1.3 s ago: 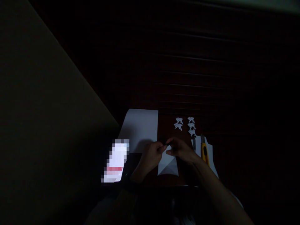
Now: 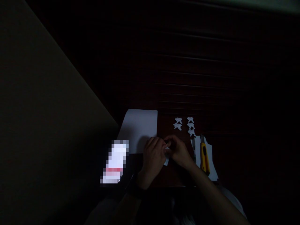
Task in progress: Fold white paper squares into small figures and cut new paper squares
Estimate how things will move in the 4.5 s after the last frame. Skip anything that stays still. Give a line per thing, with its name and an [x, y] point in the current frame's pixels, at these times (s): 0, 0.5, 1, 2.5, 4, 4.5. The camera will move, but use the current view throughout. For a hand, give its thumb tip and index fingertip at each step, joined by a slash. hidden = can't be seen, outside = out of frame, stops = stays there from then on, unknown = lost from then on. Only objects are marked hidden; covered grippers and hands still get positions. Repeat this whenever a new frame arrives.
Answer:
small folded white paper square: [167, 157] [168, 156] [169, 157] [169, 156] [164, 151] [171, 166]
left hand: [164, 146]/[167, 148] [164, 141]/[166, 143] [167, 143]/[167, 147] [167, 144]/[167, 148] [161, 139]/[160, 138] [173, 167]/[170, 158]
right hand: [166, 150]/[165, 140] [166, 148]/[167, 140] [166, 151]/[167, 140] [170, 140]/[171, 142] [170, 153]/[169, 150] [181, 160]/[179, 154]

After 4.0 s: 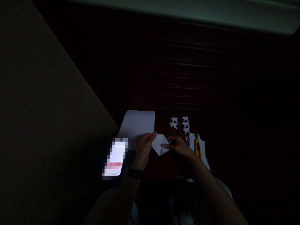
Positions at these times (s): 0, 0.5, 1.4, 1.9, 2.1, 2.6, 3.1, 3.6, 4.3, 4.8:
small folded white paper square: [160, 144] [167, 158] [162, 137] [164, 135] [165, 133] [168, 131] [164, 131] stops
left hand: [157, 134]/[156, 134] [168, 157]/[165, 151] [159, 134]/[161, 133] [157, 130]/[160, 130] [161, 130]/[163, 129] [165, 131]/[168, 132] [162, 132]/[163, 131] [162, 132]/[163, 133] [164, 135]/[164, 136] [162, 133]/[162, 134]
right hand: [165, 146]/[165, 144] [174, 151]/[174, 148] [167, 136]/[166, 132] [168, 132]/[167, 131] [169, 130]/[169, 129] [167, 130]/[169, 125] [168, 128]/[166, 132] [168, 128]/[165, 132] [167, 128]/[166, 132] [170, 127]/[166, 133]

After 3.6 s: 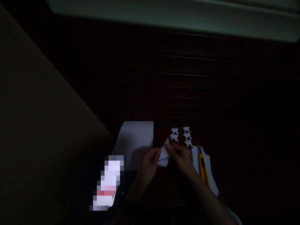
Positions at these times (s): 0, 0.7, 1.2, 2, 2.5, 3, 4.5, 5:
small folded white paper square: [164, 154] [164, 152] [164, 152] [163, 147] [159, 153] [163, 156] [162, 161] [161, 161]
left hand: [162, 152]/[163, 151] [165, 155]/[164, 155] [162, 153]/[162, 153] [164, 152]/[165, 145] [159, 151]/[158, 145] [160, 152]/[162, 147] [160, 156]/[162, 150] [159, 157]/[162, 152]
right hand: [169, 147]/[166, 151] [167, 146]/[166, 151] [171, 145]/[167, 152] [166, 149]/[162, 147] [165, 151]/[161, 152] [166, 152]/[165, 146] [166, 153]/[165, 151] [167, 152]/[164, 155]

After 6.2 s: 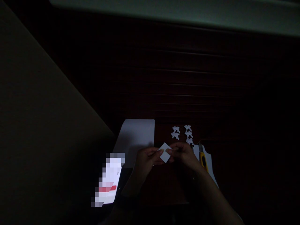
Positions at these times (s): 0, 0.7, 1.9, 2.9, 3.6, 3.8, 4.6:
small folded white paper square: [165, 153] [166, 153] [166, 156] [166, 152] [166, 154] [167, 155] [162, 146]
left hand: [164, 150]/[163, 151] [164, 155]/[165, 150] [158, 154]/[163, 151] [163, 151]/[161, 152] [162, 152]/[161, 157] [160, 154]/[158, 155] [163, 149]/[163, 149]
right hand: [168, 151]/[167, 150] [170, 154]/[166, 148] [176, 152]/[169, 151] [167, 154]/[168, 145] [170, 148]/[167, 145] [170, 148]/[166, 140] [168, 145]/[166, 150]

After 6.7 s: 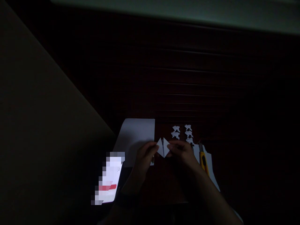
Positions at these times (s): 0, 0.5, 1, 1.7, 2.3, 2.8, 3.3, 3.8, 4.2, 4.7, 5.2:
small folded white paper square: [163, 148] [158, 153] [160, 155] [161, 157] [162, 156] [164, 155] [164, 155] [162, 154] stops
left hand: [159, 146]/[159, 145] [157, 146]/[156, 147] [159, 147]/[156, 146] [161, 150]/[160, 147] [160, 148]/[159, 146] [163, 151]/[160, 145] [163, 149]/[164, 144] [164, 150]/[164, 144] [166, 153]/[165, 144] [165, 151]/[163, 143] [164, 151]/[162, 144]
right hand: [170, 146]/[167, 143] [167, 155]/[163, 147] [166, 157]/[162, 149] [166, 156]/[164, 155] [166, 153]/[167, 151] [167, 146]/[167, 148] [167, 146]/[166, 150] [166, 146]/[167, 148] [167, 145]/[167, 147] [169, 144]/[166, 144] [166, 147]/[164, 145]

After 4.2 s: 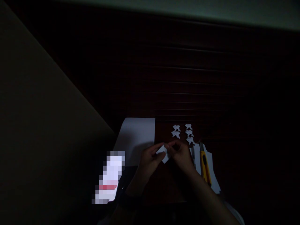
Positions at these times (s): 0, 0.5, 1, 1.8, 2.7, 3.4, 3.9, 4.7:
small folded white paper square: [164, 153] [163, 152] [162, 153] [164, 157] [164, 161] [164, 163] stops
left hand: [166, 152]/[165, 144] [166, 150]/[163, 143] [165, 151]/[162, 143] [165, 150]/[164, 146] [168, 160]/[165, 152] [164, 152]/[165, 156] [161, 152]/[162, 158] [163, 155]/[164, 159]
right hand: [167, 144]/[167, 147] [170, 143]/[166, 144] [167, 146]/[164, 144] [167, 148]/[166, 146] [165, 154]/[165, 151] [166, 154]/[167, 151] [164, 156]/[166, 152] [164, 161]/[164, 150]

